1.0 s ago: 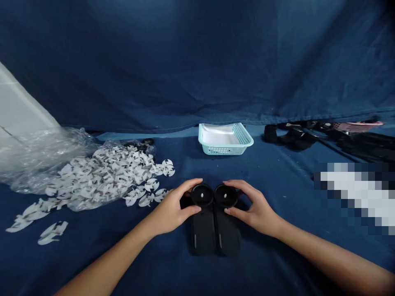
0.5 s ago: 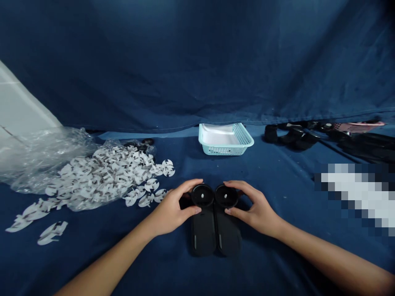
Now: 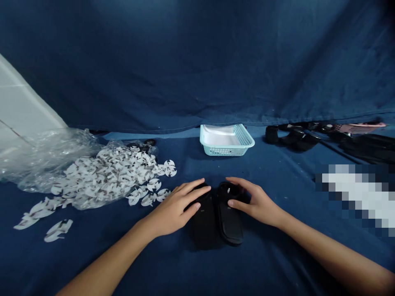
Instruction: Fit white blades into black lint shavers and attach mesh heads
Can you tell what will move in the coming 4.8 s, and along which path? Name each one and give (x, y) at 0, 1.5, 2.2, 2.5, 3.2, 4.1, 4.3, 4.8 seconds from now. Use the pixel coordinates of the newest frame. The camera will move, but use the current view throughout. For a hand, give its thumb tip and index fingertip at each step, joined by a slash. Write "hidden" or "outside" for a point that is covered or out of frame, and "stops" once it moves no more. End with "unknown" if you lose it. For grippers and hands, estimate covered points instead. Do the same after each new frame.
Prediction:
black lint shaver body: (204, 219) (206, 210) (205, 207) (201, 197) (199, 219) (202, 213) stops
black lint shaver body: (230, 214) (234, 200) (234, 197) (243, 182) (240, 196) stops
white plastic blade: hidden hidden hidden hidden hidden (192, 171) (201, 179) (200, 185)
left hand: (198, 204)/(211, 188) (203, 213)/(208, 220) (204, 208)/(210, 219) (194, 185)/(195, 194) (197, 211)/(198, 191) (197, 200)/(192, 180) stops
right hand: (230, 203)/(226, 180) (232, 199)/(235, 218) (233, 196)/(236, 218) (245, 179)/(245, 183) (216, 167)/(214, 159) (194, 169)/(189, 171) (203, 177)/(199, 180) (201, 181)/(198, 185)

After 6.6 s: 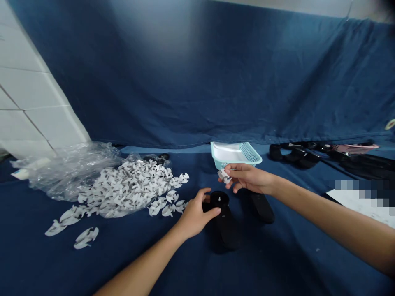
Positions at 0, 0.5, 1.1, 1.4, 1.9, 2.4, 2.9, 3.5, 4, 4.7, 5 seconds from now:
white plastic blade: (225, 175) (222, 189) (220, 197) (220, 194) (217, 195) (220, 196) (219, 197) stops
left hand: (218, 210)/(213, 190) (219, 210)/(214, 191) (218, 210)/(214, 191) (219, 210)/(214, 191) (219, 211)/(214, 191) (219, 210)/(214, 191) (218, 209)/(214, 192) (219, 210)/(215, 192) (219, 211)/(213, 191) (218, 214)/(220, 196) (218, 219)/(221, 201)
right hand: (226, 172)/(225, 176) (221, 194)/(222, 187) (225, 197)/(216, 194) (225, 195)/(218, 190) (225, 198)/(216, 194) (227, 193)/(218, 200) (220, 194)/(219, 201) (227, 191)/(212, 194) (224, 179)/(215, 181) (162, 180)/(163, 181) (163, 165)/(165, 162)

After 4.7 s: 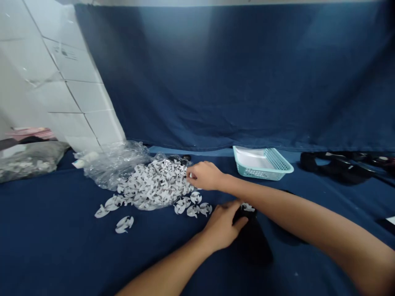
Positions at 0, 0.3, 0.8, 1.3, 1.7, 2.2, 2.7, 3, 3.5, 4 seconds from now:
black lint shaver body: (254, 234) (254, 238) (249, 242) (251, 235) (256, 235) (258, 237) (256, 238) (253, 238) (252, 243) (253, 243)
round mesh head: hidden hidden hidden (227, 151) (259, 197) (252, 204) (252, 203) (252, 205) (254, 210) (257, 210)
left hand: (247, 220)/(248, 202) (247, 225)/(250, 207) (244, 223)/(246, 218) (244, 219)/(240, 191) (247, 218)/(237, 188) (247, 219)/(235, 187) (246, 220)/(234, 187) (244, 221)/(240, 192) stops
right hand: (190, 179)/(190, 179) (188, 164)/(190, 162) (179, 164)/(180, 161) (225, 154)/(226, 144) (261, 210)/(267, 196) (253, 222)/(246, 196) (259, 218)/(242, 208) (265, 220)/(240, 212) (249, 223)/(246, 209) (272, 240)/(241, 201)

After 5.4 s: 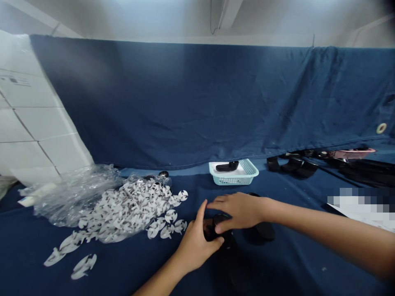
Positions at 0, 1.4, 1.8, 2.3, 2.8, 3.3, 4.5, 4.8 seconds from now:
black lint shaver body: (227, 253) (237, 272) (236, 269) (221, 240) (210, 238) stops
black lint shaver body: (260, 224) (260, 224) (260, 224) (260, 217) (258, 225) (262, 236) stops
round mesh head: (220, 222) (221, 232) (223, 232) (211, 214) (217, 214) stops
white plastic blade: (183, 195) (183, 195) (183, 195) (183, 195) (183, 195) (186, 191) (248, 206) (249, 207)
left hand: (221, 240)/(206, 200) (225, 252)/(213, 209) (228, 249)/(218, 210) (210, 226)/(208, 204) (185, 202)/(185, 197) (187, 195)/(189, 189) (250, 209)/(252, 202) (251, 213)/(252, 204)
right hand: (217, 231)/(208, 212) (225, 247)/(226, 235) (224, 255)/(215, 219) (256, 198)/(254, 188) (248, 211)/(245, 197) (251, 224)/(246, 204) (254, 225)/(244, 197) (255, 225)/(244, 198)

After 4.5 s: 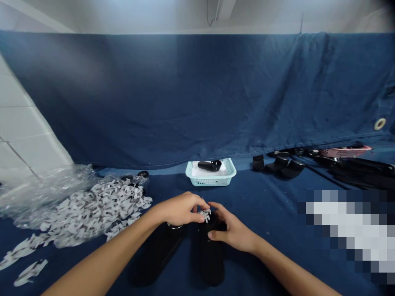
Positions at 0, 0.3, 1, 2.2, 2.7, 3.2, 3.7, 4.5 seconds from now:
black lint shaver body: (210, 249) (210, 249) (208, 249) (205, 248) (204, 248) (203, 247) stops
left hand: (205, 220)/(212, 211) (206, 224)/(212, 213) (206, 214)/(209, 217) (206, 214)/(210, 218) (207, 219)/(210, 221) (206, 214)/(208, 217) (205, 212)/(208, 213) (209, 212)/(204, 213)

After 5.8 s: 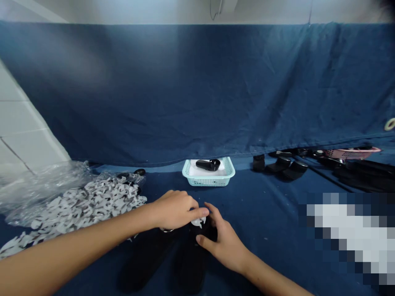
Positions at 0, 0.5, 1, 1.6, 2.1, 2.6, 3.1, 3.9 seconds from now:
left hand: (209, 209)/(194, 221) (211, 208)/(195, 225) (214, 203)/(202, 226) (213, 202)/(204, 227) (199, 217)/(199, 220) (199, 216)/(199, 221) (195, 219)/(193, 225) (198, 220)/(206, 227)

